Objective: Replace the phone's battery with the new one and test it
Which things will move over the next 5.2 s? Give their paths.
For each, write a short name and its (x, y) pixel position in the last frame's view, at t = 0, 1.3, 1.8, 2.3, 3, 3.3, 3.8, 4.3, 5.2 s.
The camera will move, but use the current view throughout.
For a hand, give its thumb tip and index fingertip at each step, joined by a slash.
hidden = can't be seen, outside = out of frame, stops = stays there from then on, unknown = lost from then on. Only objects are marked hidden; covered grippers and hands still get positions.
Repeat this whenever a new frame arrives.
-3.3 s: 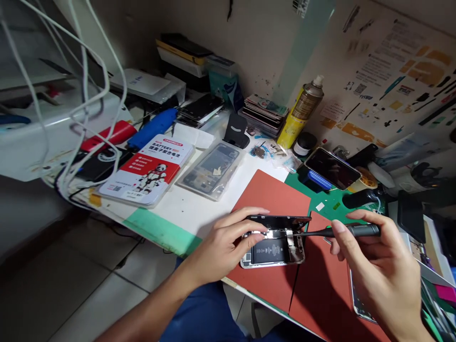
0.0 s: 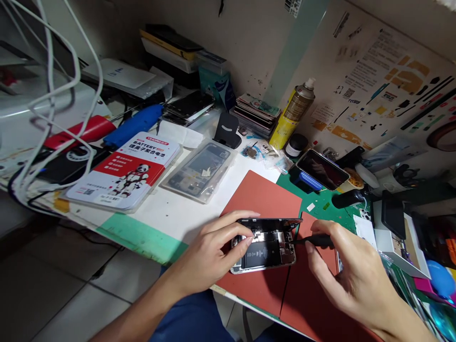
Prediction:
dark gray screwdriver: (321, 241) (329, 238) (301, 239) (376, 247) (338, 252) (333, 251) (328, 253) (318, 251) (316, 246)
left hand: (246, 237)/(253, 242) (249, 241)/(254, 247) (251, 245)/(255, 248) (251, 238)/(256, 242) stops
right hand: (312, 246)/(310, 240) (330, 234)/(336, 229) (301, 233)/(308, 230) (366, 246)/(376, 239) (328, 252)/(328, 248) (322, 250)/(322, 249) (319, 256)/(315, 249) (307, 251)/(307, 254) (305, 249)/(304, 243)

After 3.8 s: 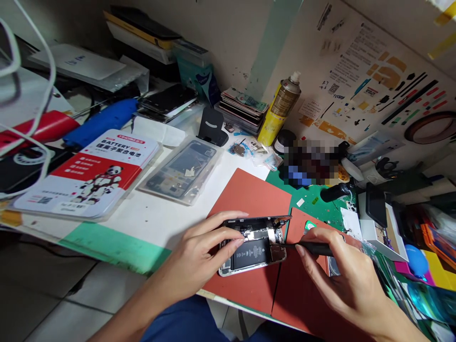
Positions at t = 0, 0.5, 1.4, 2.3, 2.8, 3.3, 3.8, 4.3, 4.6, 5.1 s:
dark gray screwdriver: (316, 248) (306, 247) (304, 242) (322, 237) (293, 237) (318, 235) (312, 233) (304, 229) (302, 225) (302, 225)
left hand: (236, 237)/(242, 243) (235, 238)/(242, 243) (236, 238)/(244, 243) (236, 241)/(246, 245) (239, 246)/(247, 249) (236, 239)/(245, 245) stops
right hand: (307, 252)/(303, 246) (296, 249)/(295, 251) (294, 246)/(292, 240) (317, 235)/(323, 225) (293, 232)/(298, 222) (309, 237)/(313, 230) (303, 233)/(306, 226) (293, 230)/(293, 226) (290, 229)/(292, 224) (291, 228)/(290, 224)

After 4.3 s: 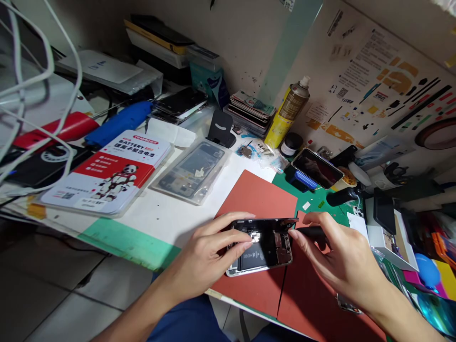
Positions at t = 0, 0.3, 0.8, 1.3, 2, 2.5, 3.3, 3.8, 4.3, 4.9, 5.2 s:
opened white phone with raised screen: (261, 247) (260, 246) (260, 247) (261, 247) (260, 249) (259, 249) (258, 250) (264, 250) (263, 251) (265, 251) (271, 246)
dark gray screwdriver: (313, 233) (310, 228) (311, 229) (309, 228) (319, 231) (323, 237) (300, 237) (325, 258) (348, 277) stops
left hand: (243, 238)/(252, 244) (243, 239)/(253, 244) (243, 239)/(253, 244) (243, 240)/(253, 244) (243, 239)/(253, 245) (244, 240)/(252, 245) (246, 245)/(252, 251) (245, 241)/(253, 246) (242, 240)/(250, 242) (288, 189)/(286, 195) (293, 193)/(287, 195)
right hand: (301, 233)/(302, 229) (298, 232)/(300, 227) (299, 231)/(298, 227) (297, 231)/(298, 227) (305, 230)/(309, 224) (320, 235)/(325, 231) (304, 229)/(305, 228) unknown

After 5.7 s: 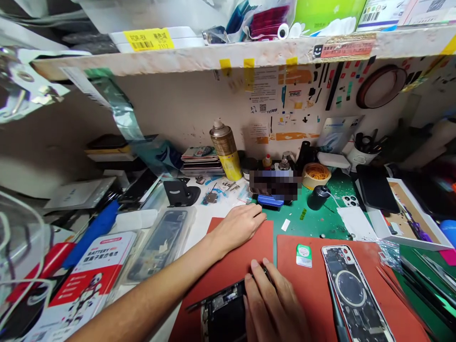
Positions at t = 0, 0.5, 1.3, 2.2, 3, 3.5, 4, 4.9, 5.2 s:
opened white phone with raised screen: (225, 314) (228, 311) (232, 311) (229, 315) (229, 317) (230, 318) (219, 323) (214, 324) (214, 324)
left hand: (264, 219)/(261, 222) (265, 220)/(263, 223) (264, 228)/(269, 223) (262, 228)/(271, 223) (227, 234)/(239, 231) (193, 297)/(215, 280) (188, 298)/(212, 276) stops
right hand: (256, 298)/(246, 278) (259, 298)/(246, 277) (260, 300)/(246, 278) (258, 305)/(246, 279) (264, 313)/(248, 281) (276, 307)/(268, 292) (263, 289)/(257, 283) (264, 290)/(258, 286) (263, 289)/(255, 291)

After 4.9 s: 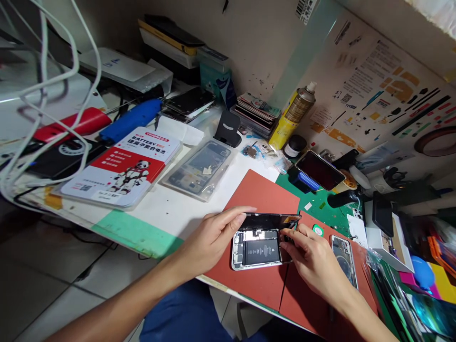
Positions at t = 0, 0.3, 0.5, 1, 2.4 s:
left hand: (245, 215)/(256, 210) (246, 215)/(257, 211) (245, 216)/(257, 212) (246, 216)/(258, 213) (247, 226)/(259, 224)
right hand: (288, 240)/(279, 236) (289, 239)/(279, 238) (288, 238)/(283, 243) (298, 241)/(284, 244) (287, 189)/(291, 192)

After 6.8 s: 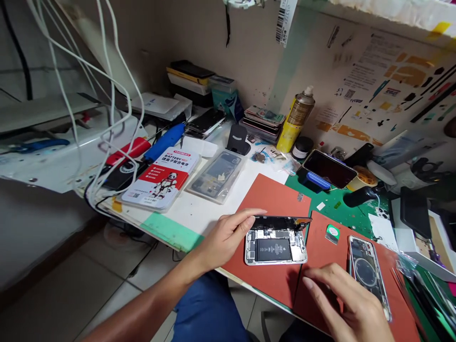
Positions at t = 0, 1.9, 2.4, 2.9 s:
right hand: (306, 276)/(297, 276) outside/(446, 330) (433, 331)/outside unknown

